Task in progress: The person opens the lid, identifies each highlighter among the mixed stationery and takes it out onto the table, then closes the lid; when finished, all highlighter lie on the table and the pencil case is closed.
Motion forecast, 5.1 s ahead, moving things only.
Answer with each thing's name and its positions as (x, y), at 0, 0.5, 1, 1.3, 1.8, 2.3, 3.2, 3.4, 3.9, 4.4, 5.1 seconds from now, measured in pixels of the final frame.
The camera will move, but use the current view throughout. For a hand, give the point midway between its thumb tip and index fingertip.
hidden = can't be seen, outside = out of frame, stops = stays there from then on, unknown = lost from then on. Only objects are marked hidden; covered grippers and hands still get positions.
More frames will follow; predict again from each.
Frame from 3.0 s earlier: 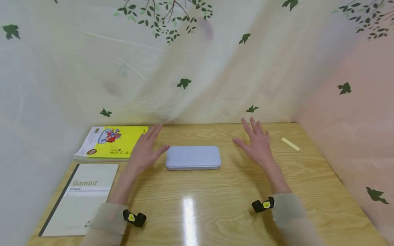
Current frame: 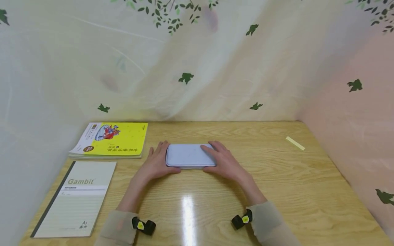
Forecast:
light blue pencil case: (192, 156) (192, 156) (192, 157) (192, 157) (191, 157) (192, 157) (191, 157) (192, 156) (194, 155) (194, 154) (195, 147)
right hand: (203, 158) (203, 158) (203, 158) (204, 159) (203, 158) (203, 158) (203, 158) (204, 158) (205, 153) (208, 140) (215, 128)

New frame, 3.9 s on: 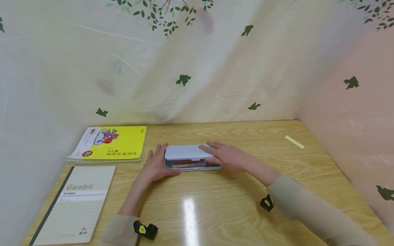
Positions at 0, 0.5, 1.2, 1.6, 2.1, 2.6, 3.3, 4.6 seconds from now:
light blue pencil case: (193, 156) (194, 155) (194, 148) stops
right hand: (204, 154) (207, 141) (213, 128) (214, 128) (214, 126) (223, 125) (216, 136) (205, 152)

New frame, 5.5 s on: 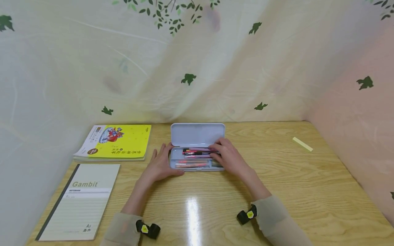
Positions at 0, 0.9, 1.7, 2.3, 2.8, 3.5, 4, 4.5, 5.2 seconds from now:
purple highlighter with pink end: (203, 150) (203, 149) (203, 150) (204, 150) (204, 150) (229, 147) (241, 144) (242, 145) (242, 148)
right hand: (210, 152) (210, 152) (210, 153) (211, 152) (211, 152) (235, 148) (248, 146) stops

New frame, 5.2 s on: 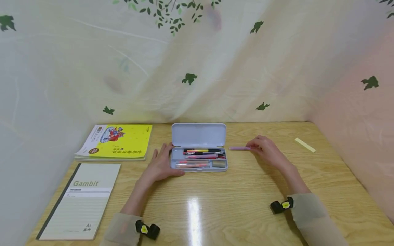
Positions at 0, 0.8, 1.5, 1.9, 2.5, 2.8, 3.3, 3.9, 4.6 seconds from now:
right hand: (249, 149) (250, 149) (251, 147) (238, 144) (211, 150) (210, 154) (209, 158) stops

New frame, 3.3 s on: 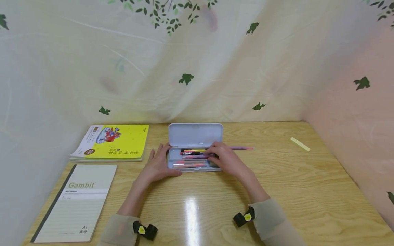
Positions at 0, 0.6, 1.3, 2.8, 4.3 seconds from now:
pink and purple highlighter: (199, 156) (199, 156) (198, 157) (233, 149) (242, 153)
right hand: (206, 158) (206, 157) (206, 158) (238, 151) (250, 153)

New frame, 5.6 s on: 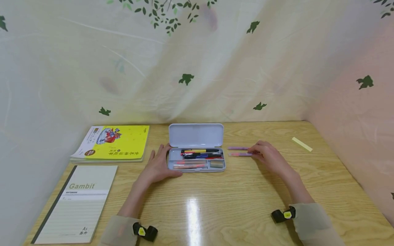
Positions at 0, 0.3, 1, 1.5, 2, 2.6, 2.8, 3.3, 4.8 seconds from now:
orange-pink highlighter: (190, 166) (190, 166) (190, 166) (190, 166) (190, 166) (190, 166) (189, 166) (189, 166) (225, 155)
right hand: (250, 155) (250, 155) (251, 154) (241, 150) (207, 153) (197, 164) (197, 166) (198, 167) (234, 156)

